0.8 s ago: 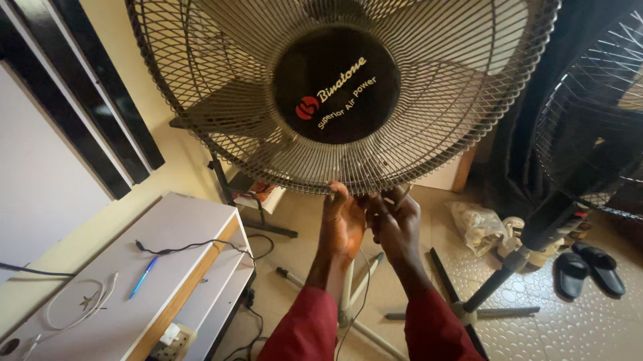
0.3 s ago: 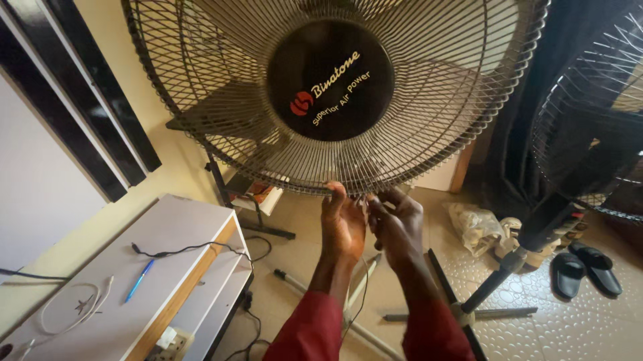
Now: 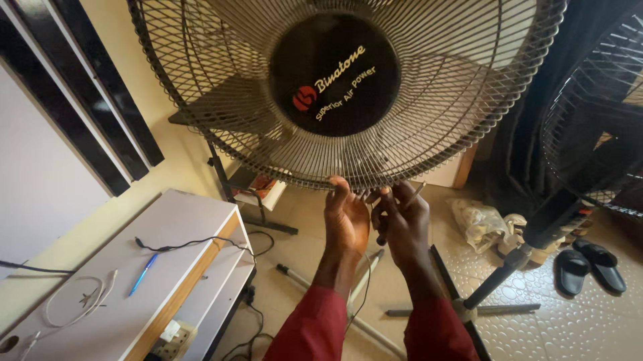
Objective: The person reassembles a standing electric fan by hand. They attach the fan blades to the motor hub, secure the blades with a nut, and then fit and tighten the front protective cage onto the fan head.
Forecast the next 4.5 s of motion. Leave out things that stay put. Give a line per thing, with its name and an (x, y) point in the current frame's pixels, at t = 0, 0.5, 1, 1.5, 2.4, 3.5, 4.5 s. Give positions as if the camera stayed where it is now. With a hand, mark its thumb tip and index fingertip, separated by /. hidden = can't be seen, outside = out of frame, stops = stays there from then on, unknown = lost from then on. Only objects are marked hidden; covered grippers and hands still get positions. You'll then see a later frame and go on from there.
round wire front fan cage with black Binatone badge: (337, 66) (342, 68) (323, 70) (311, 65) (336, 70) (335, 58) (333, 58)
small dark-handled screwdriver: (401, 211) (396, 212) (443, 222) (508, 164) (576, 66) (569, 78) (557, 98)
left hand: (339, 184)/(348, 181) (344, 185)/(349, 184) (319, 185)/(342, 167) (236, 163)/(254, 139) (197, 128)/(197, 121) (180, 89)/(183, 86) (174, 82)/(183, 84)
right hand: (383, 190)/(376, 200) (385, 190)/(382, 198) (433, 195)/(425, 189) (520, 111)/(501, 106) (575, 37)/(568, 52) (561, 62)/(550, 71) (542, 76)/(535, 87)

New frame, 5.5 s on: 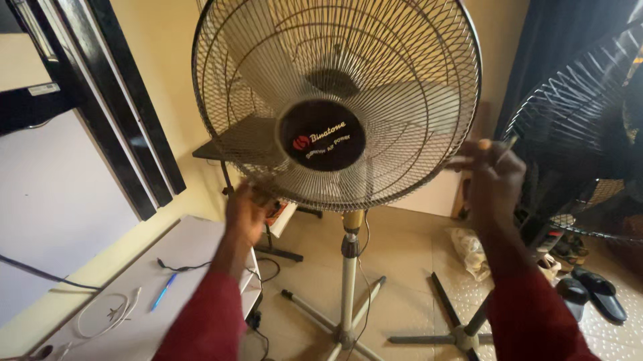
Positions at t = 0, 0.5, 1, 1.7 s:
small dark-handled screwdriver: (492, 166) (431, 227) (479, 212) hidden
left hand: (245, 178)/(257, 176) (306, 207)/(317, 196) (241, 184)/(254, 179) (179, 81)/(198, 83)
right hand: (471, 143)/(467, 149) (413, 209)/(414, 204) (469, 186)/(455, 183) (492, 85)/(483, 97)

